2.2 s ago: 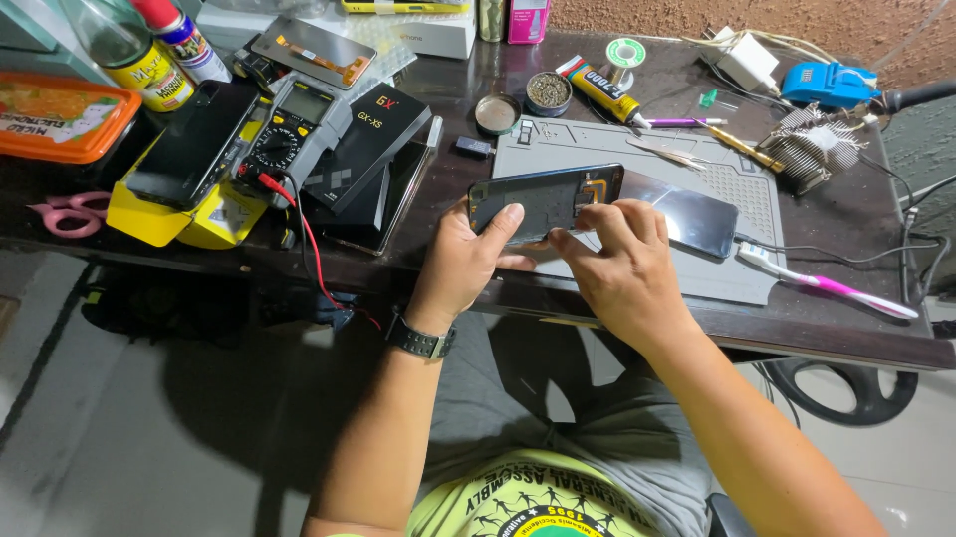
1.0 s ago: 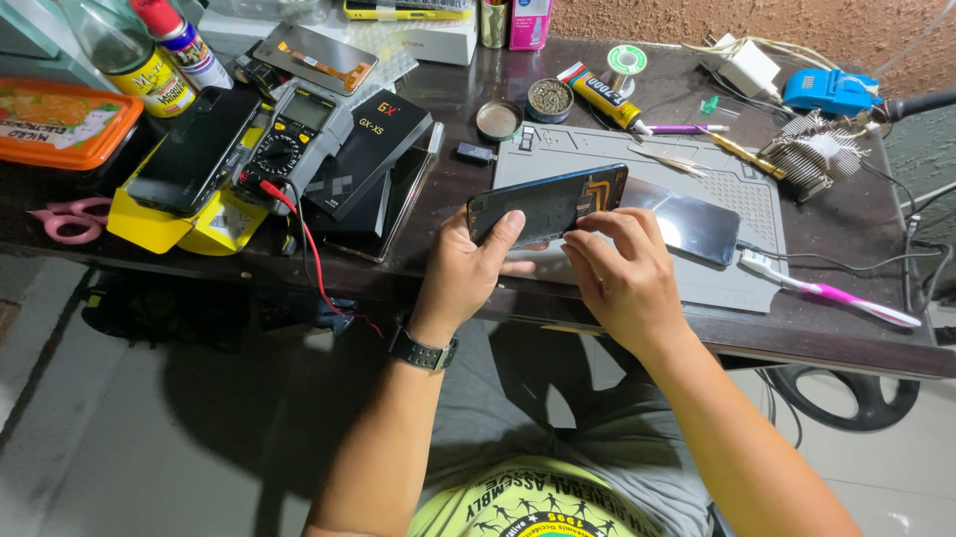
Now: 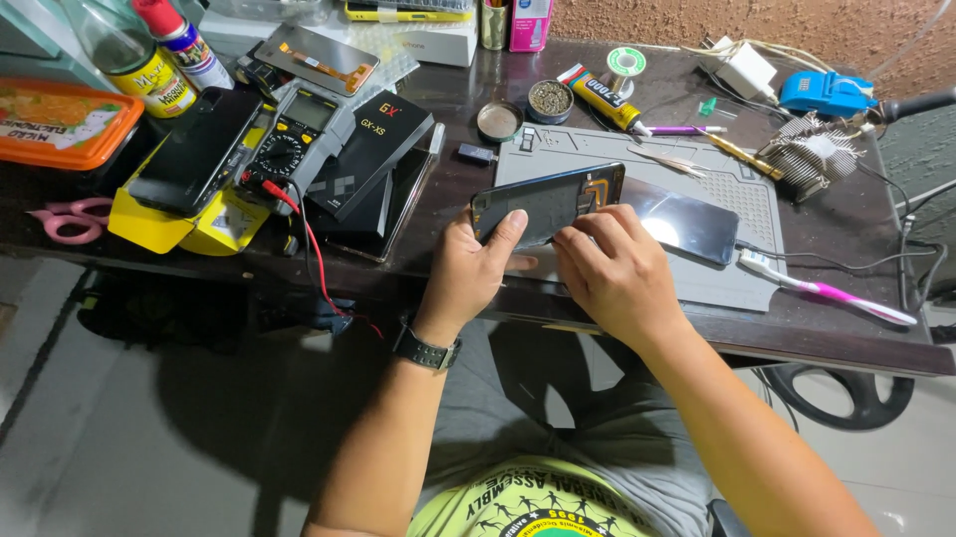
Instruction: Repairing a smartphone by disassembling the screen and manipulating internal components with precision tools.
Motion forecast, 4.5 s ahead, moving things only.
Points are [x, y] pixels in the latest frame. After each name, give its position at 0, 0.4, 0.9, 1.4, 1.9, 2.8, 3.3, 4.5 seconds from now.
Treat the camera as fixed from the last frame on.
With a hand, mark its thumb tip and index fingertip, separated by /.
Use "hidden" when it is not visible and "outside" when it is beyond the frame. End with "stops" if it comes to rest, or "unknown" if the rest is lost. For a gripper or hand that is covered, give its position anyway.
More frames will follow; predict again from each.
right hand: [561, 235]/[561, 236] [559, 238]/[561, 235] [570, 237]/[561, 236] [584, 246]/[575, 247] [578, 239]/[562, 231] [557, 225]/[551, 233] stops

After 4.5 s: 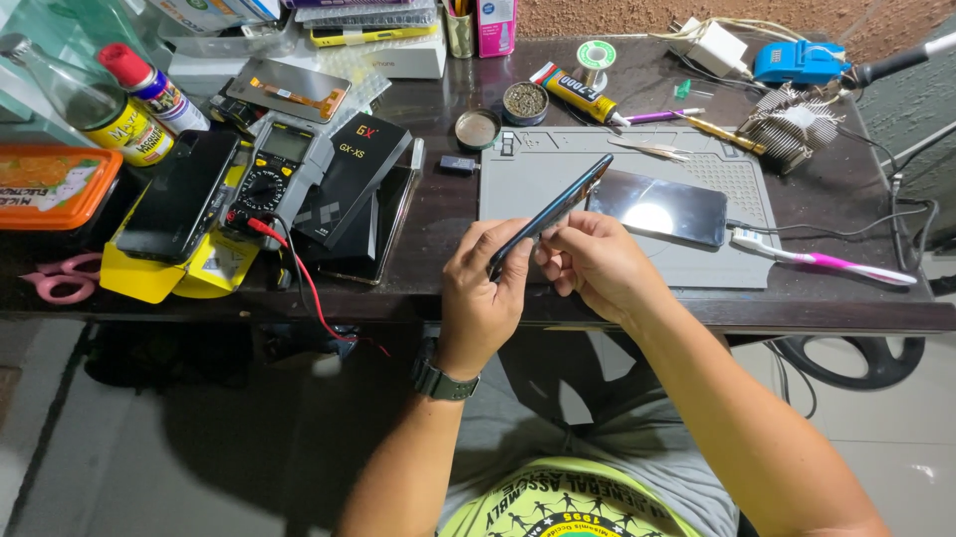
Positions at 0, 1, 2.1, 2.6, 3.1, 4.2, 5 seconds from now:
opened blue smartphone body with orange flex cable: [550, 213] [552, 212] [562, 199] [566, 194] [574, 190] [583, 193] [584, 195]
metal tweezers: [650, 149] [650, 149] [650, 149] [648, 150] [688, 137] [620, 240] [614, 243]
left hand: [524, 238]/[531, 219] [524, 238]/[529, 217] [560, 227]/[575, 231] [558, 234]/[578, 217] [572, 232]/[579, 204] [572, 237]/[579, 187] [571, 236]/[577, 186]
right hand: [544, 233]/[543, 239] [546, 235]/[547, 242] [631, 194]/[624, 194] [683, 153]/[666, 149] [666, 173]/[680, 121] [594, 234]/[608, 226] [588, 233]/[605, 234]

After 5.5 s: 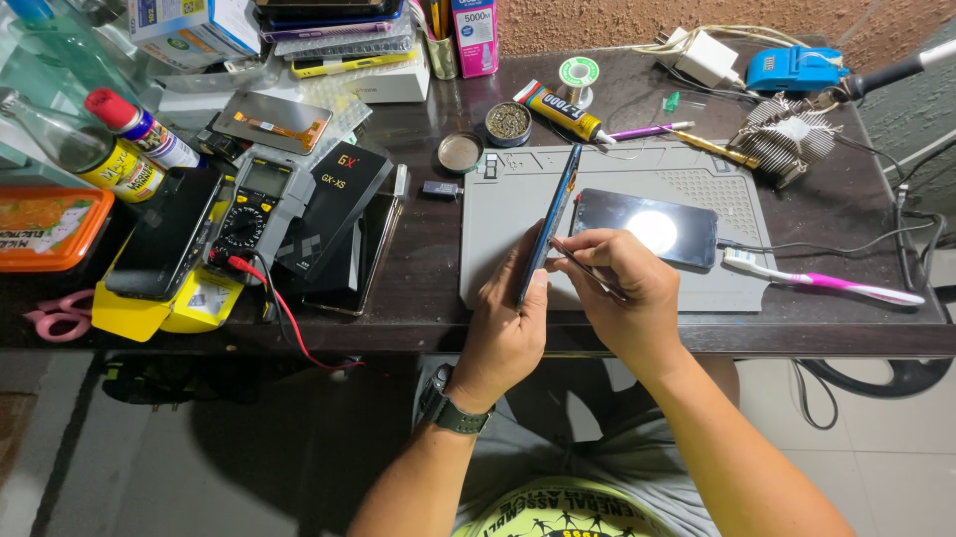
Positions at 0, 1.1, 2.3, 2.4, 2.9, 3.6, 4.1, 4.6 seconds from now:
opened blue smartphone body with orange flex cable: [550, 225] [514, 212] [495, 209] [495, 208] [497, 208] stops
metal tweezers: [589, 270] [588, 275] [562, 290] [562, 290] [560, 290] [568, 285] [573, 269] [565, 284]
left hand: [537, 267]/[541, 215] [514, 261]/[527, 223] [496, 244]/[520, 226] [496, 245]/[520, 226] [498, 246]/[524, 225] [497, 247]/[521, 226] [500, 248]/[524, 228] [499, 246]/[528, 230]
right hand: [561, 261]/[574, 266] [563, 268]/[575, 274] [539, 289]/[551, 288] [542, 289]/[551, 287] [537, 289]/[547, 289] [542, 289]/[547, 277] [545, 272]/[564, 263] [546, 281]/[557, 283]

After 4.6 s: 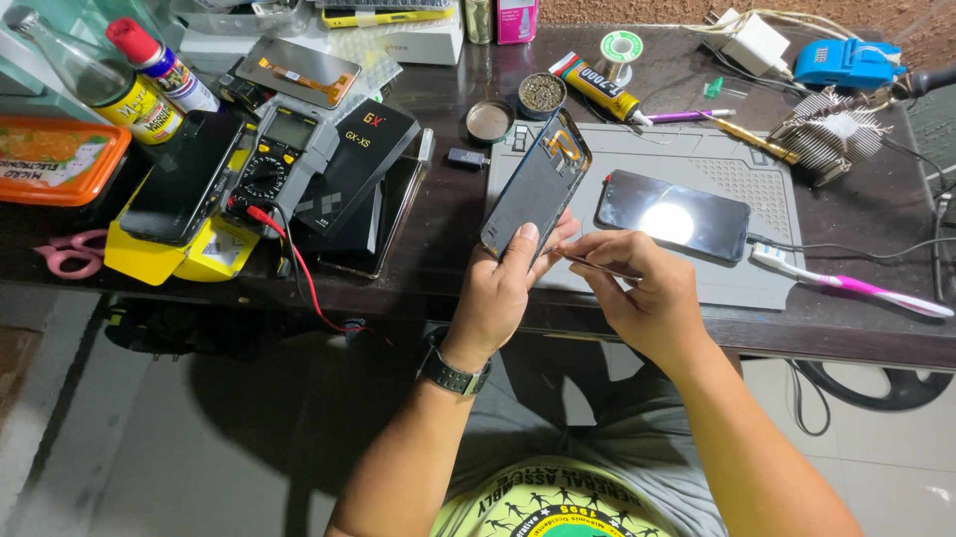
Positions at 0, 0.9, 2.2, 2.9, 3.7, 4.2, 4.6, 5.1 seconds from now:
opened blue smartphone body with orange flex cable: [536, 186] [538, 184] [540, 187] [560, 204] [593, 215] stops
metal tweezers: [599, 265] [597, 266] [596, 265] [631, 259] [641, 254] stops
left hand: [530, 222]/[560, 208] [535, 225]/[562, 209] [539, 224]/[566, 209] [553, 237]/[566, 214] [570, 249]/[588, 228] [576, 245]/[589, 210] stops
right hand: [575, 262]/[587, 264] [571, 262]/[585, 266] [570, 262]/[579, 266] [611, 252]/[620, 262] [634, 267]/[636, 287] [637, 252]/[644, 277] stops

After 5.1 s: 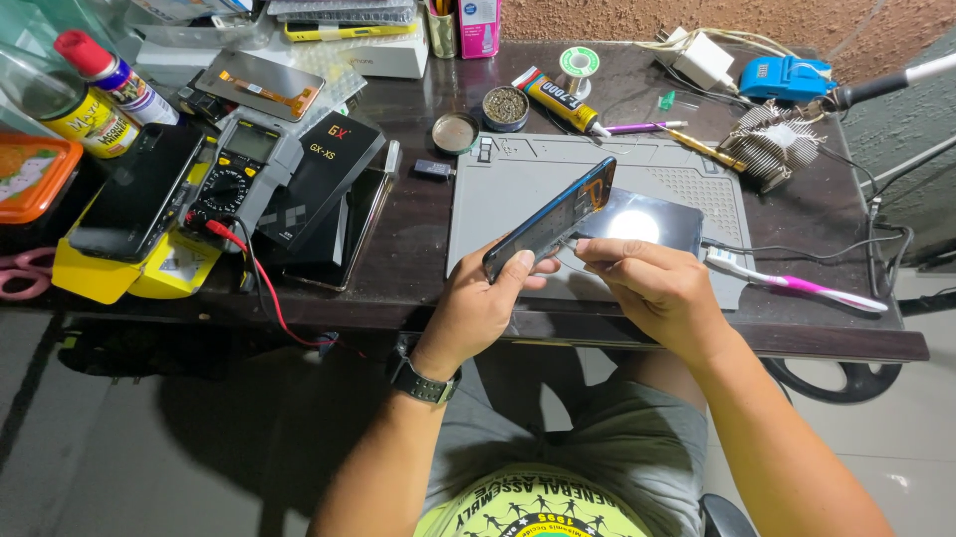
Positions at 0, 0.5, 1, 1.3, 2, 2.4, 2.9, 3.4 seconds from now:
metal tweezers: [599, 252] [602, 253] [602, 258] [600, 258] [606, 262] [649, 239] [618, 259] [614, 261]
left hand: [532, 253]/[547, 224] [528, 256]/[551, 244] [529, 260]/[546, 268] [532, 265]/[550, 279] [530, 262]/[549, 268] [530, 264]/[547, 278] [533, 263]/[552, 272] [527, 254]/[543, 250]
right hand: [595, 261]/[599, 283] [597, 265]/[600, 284] [597, 268]/[602, 288] [597, 268]/[601, 287] [596, 264]/[601, 282] [619, 250]/[635, 236] [587, 253]/[606, 256] [589, 258]/[602, 261]

